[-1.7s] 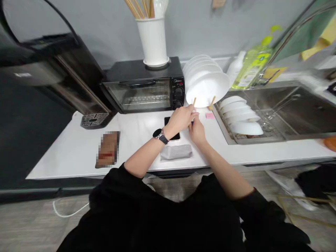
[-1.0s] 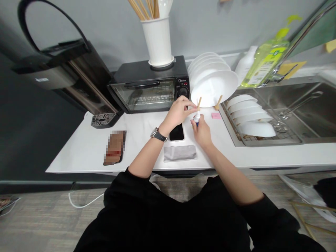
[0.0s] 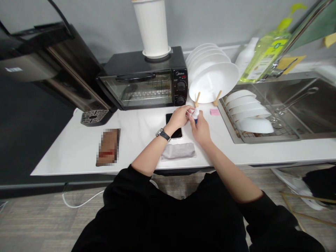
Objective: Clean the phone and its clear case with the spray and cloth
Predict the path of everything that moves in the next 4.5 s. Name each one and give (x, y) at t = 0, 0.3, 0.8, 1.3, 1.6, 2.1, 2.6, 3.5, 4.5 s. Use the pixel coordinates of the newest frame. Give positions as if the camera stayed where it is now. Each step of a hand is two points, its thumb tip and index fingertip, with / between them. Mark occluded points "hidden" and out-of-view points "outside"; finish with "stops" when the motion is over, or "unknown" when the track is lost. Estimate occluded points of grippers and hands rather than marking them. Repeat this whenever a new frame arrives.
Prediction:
small white spray bottle with blue label: (196, 115) (196, 116) (194, 118) (194, 118) (194, 118) (194, 118) (194, 118) (195, 117) (203, 142)
light gray cleaning cloth: (178, 150) (178, 150) (178, 150) (178, 151) (176, 150) (178, 150) (177, 158) (177, 149) (174, 150)
left hand: (186, 117)/(194, 111) (186, 117)/(194, 109) (164, 146)/(165, 141) (166, 148)/(166, 148) (163, 145)/(165, 146) (163, 153)/(165, 151) (162, 153)/(160, 145) (166, 141)/(163, 137) (167, 145)/(177, 143)
right hand: (190, 116)/(191, 115) (189, 117)/(191, 115) (196, 144)/(195, 142) (191, 143)/(190, 145) (190, 142)/(190, 144) (193, 150)/(191, 149) (192, 149)/(190, 144) (189, 123)/(201, 111) (204, 136)/(189, 129)

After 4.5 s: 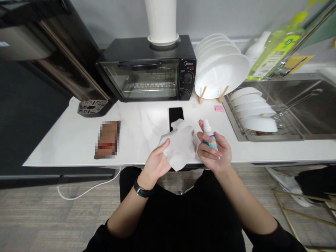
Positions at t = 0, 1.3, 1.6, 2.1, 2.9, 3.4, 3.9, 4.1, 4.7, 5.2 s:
small white spray bottle with blue label: (211, 138) (199, 149) (200, 151) (197, 150) (205, 114) stops
light gray cleaning cloth: (179, 145) (179, 150) (178, 149) (178, 149) (180, 150) (179, 152) (177, 148) (180, 148) (186, 161) (184, 150)
left hand: (171, 139)/(181, 138) (170, 141)/(185, 140) (171, 141)/(185, 140) (170, 141)/(182, 137) (171, 143)/(183, 139) (173, 146)/(185, 143) (171, 139)/(172, 141) (169, 138)/(169, 146) (170, 146)/(173, 147) (169, 130)/(168, 128)
right hand: (211, 132)/(195, 124) (192, 150)/(186, 140) (192, 153)/(182, 139) (191, 153)/(184, 144) (198, 120)/(210, 99) (189, 140)/(183, 136) (191, 140)/(193, 139) (194, 139)/(197, 139) (200, 141)/(203, 143) (194, 131)/(192, 128)

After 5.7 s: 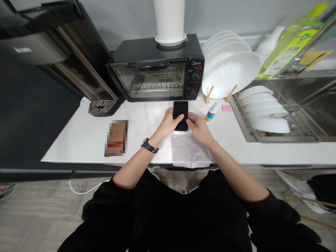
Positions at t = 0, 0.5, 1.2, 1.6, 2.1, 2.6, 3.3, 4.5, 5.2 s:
black smartphone: (181, 115) (180, 114) (179, 118) (181, 116) (181, 118) (180, 117) (180, 118) (183, 124) (183, 126)
clear phone case: (181, 115) (180, 114) (179, 118) (181, 116) (181, 118) (180, 117) (180, 118) (183, 124) (183, 126)
left hand: (184, 115)/(181, 109) (183, 124)/(183, 105) (183, 128)/(185, 109) (183, 128)/(185, 107) (183, 129)/(185, 107) (182, 128)/(186, 106) (184, 130)/(187, 107) (185, 135)/(191, 113) (184, 136)/(190, 114)
right hand: (185, 119)/(182, 115) (192, 116)/(188, 113) (186, 129)/(182, 121) (187, 128)/(183, 120) (188, 128)/(183, 121) (189, 125)/(183, 120) (192, 127)/(184, 122) (195, 111)/(194, 126) (191, 112)/(188, 125)

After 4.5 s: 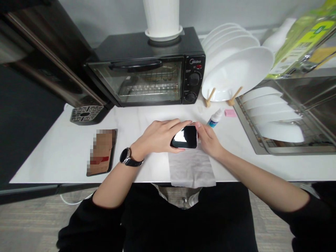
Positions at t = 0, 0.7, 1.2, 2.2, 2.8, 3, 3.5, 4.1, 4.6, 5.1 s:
black smartphone: (181, 137) (181, 138) (183, 139) hidden (161, 112) (180, 122) (179, 121) (180, 121) (180, 124) (159, 123)
clear phone case: (181, 137) (181, 138) (183, 139) (180, 141) (186, 148) (193, 154) (192, 153) (191, 152) (190, 151) (174, 142)
right hand: (196, 122)/(195, 137) (191, 123)/(188, 136) (195, 119)/(187, 133) (196, 118)/(186, 132) (202, 138)/(200, 149) (207, 139)/(205, 152) (207, 139)/(204, 151) (206, 139)/(203, 152) (205, 137)/(203, 150) (196, 123)/(190, 124)

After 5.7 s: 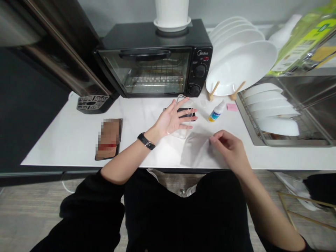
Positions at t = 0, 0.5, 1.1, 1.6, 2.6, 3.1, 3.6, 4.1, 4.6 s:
light gray cleaning cloth: (201, 150) (182, 120) (185, 108) (183, 110) (188, 104) (185, 123) (185, 103) (182, 120) (187, 116)
left hand: (176, 98)/(188, 98) (177, 100)/(188, 99) (175, 99)/(185, 95) (174, 98)/(183, 90) (176, 102)/(186, 95) (167, 96)/(176, 89) (176, 102)/(186, 97) (169, 99)/(179, 92) (172, 97)/(181, 92)
right hand: (210, 137)/(213, 144) (180, 125)/(176, 122) (169, 145)/(172, 118) (181, 131)/(180, 115) (173, 134)/(181, 107) (172, 164)/(176, 129) (171, 126)/(180, 104) (169, 159)/(172, 125) (171, 142)/(180, 117)

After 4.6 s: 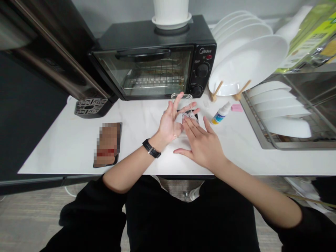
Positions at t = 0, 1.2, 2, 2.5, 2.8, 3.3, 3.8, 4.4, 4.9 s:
light gray cleaning cloth: (190, 120) (187, 124) (183, 113) (188, 130) (189, 122) (187, 109) (177, 133) (189, 110) (181, 116)
clear phone case: (182, 115) (179, 112) (183, 123) (179, 112) (180, 113) (184, 116) (179, 114) (185, 117) (183, 118)
left hand: (172, 99)/(183, 93) (168, 96)/(179, 89) (177, 104)/(186, 96) (168, 97)/(179, 88) (170, 98)/(180, 90) (175, 104)/(185, 93) (169, 99)/(179, 90) (176, 102)/(186, 94) (174, 103)/(184, 96)
right hand: (173, 148)/(181, 120) (170, 156)/(180, 127) (165, 145)/(175, 115) (169, 164)/(182, 132) (166, 151)/(183, 124) (163, 137)/(175, 108) (168, 169)/(175, 134) (170, 139)/(183, 110) (163, 150)/(172, 117)

